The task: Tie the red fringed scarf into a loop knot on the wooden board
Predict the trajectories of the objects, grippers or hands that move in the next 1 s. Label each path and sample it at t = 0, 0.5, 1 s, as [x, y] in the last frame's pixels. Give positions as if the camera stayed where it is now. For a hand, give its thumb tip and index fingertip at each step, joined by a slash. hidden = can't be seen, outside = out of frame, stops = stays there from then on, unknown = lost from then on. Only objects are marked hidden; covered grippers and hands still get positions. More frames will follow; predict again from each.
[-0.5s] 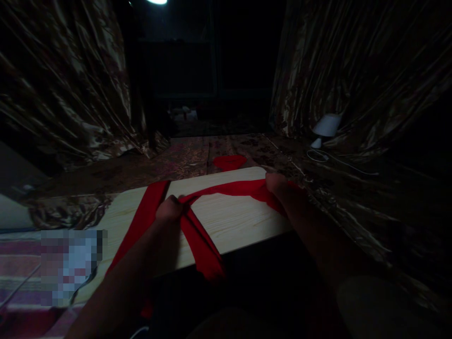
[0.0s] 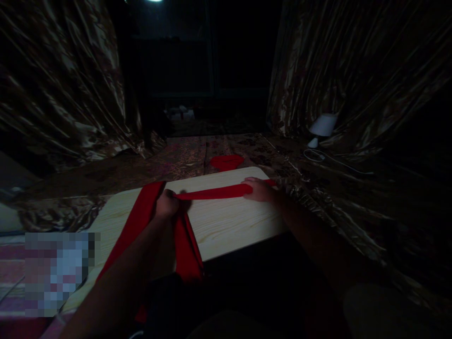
red fringed scarf: [215, 193] [206, 184] [206, 189]
left hand: [178, 198]/[176, 196] [162, 188]/[164, 183] [183, 199]/[183, 186]
right hand: [246, 196]/[243, 183] [248, 182]/[244, 175] [244, 173]/[244, 171]

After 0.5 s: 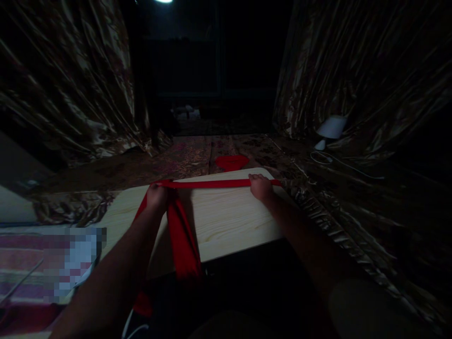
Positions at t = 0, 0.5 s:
left hand: [169, 187]/[170, 181] [189, 197]/[189, 185]

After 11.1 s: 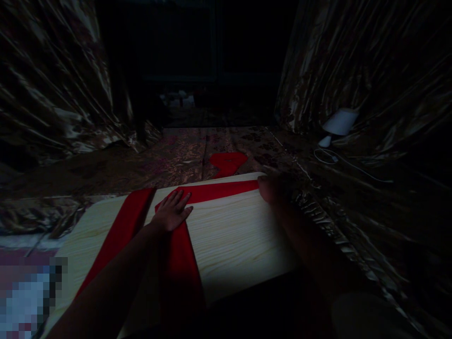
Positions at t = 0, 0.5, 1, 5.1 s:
left hand: [191, 208]/[189, 194] [191, 209]/[189, 194] [190, 209]/[189, 194] [227, 197]/[223, 194]
right hand: [262, 183]/[259, 182] [285, 176]/[285, 172] [285, 187]/[282, 181] [271, 166]/[275, 175]

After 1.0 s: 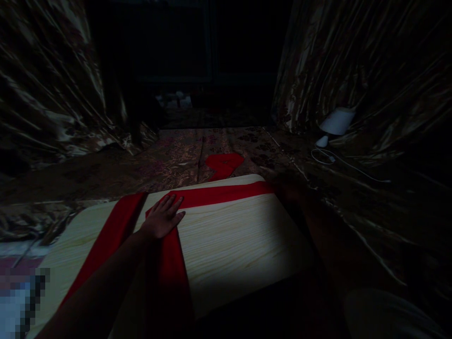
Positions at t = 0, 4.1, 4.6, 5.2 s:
red fringed scarf: [208, 196] [200, 193] [184, 198] [191, 198]
left hand: [182, 214]/[181, 198] [220, 201]/[217, 198] unknown
right hand: [281, 189]/[277, 183] [264, 169]/[268, 179] [208, 243]/[214, 247] [194, 215]/[195, 221]

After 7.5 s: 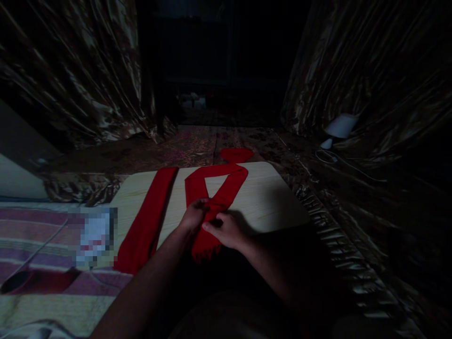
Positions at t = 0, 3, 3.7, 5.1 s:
left hand: [214, 206]/[211, 201] [202, 189]/[199, 185] [193, 176]/[187, 177] [194, 176]/[188, 174]

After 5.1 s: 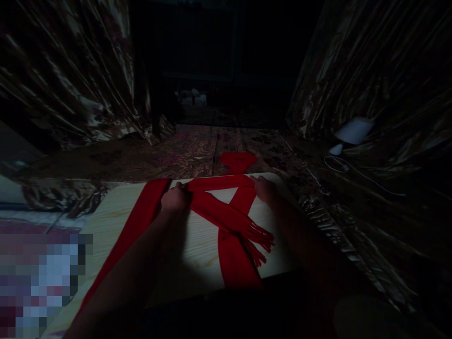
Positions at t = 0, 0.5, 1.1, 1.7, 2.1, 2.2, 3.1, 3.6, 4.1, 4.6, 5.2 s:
red fringed scarf: [220, 182] [222, 185] [222, 187] stops
left hand: [189, 191]/[182, 188] [214, 229]/[223, 225] [218, 223]/[220, 224] [218, 228]/[225, 229] [214, 228]/[227, 226] [214, 229]/[227, 226] [214, 230]/[222, 219] [211, 242]/[217, 247] [217, 256]/[214, 252] [203, 249]/[198, 249] [203, 250]/[198, 249]
right hand: [257, 185]/[252, 177] [229, 225]/[224, 226] [227, 231]/[219, 227] [222, 241]/[221, 244] [229, 267]/[225, 264] [236, 261]/[239, 255] [225, 259]/[226, 258] [226, 252]/[224, 240] [243, 223]/[246, 221] [241, 219]/[243, 215] [236, 237]/[229, 234]

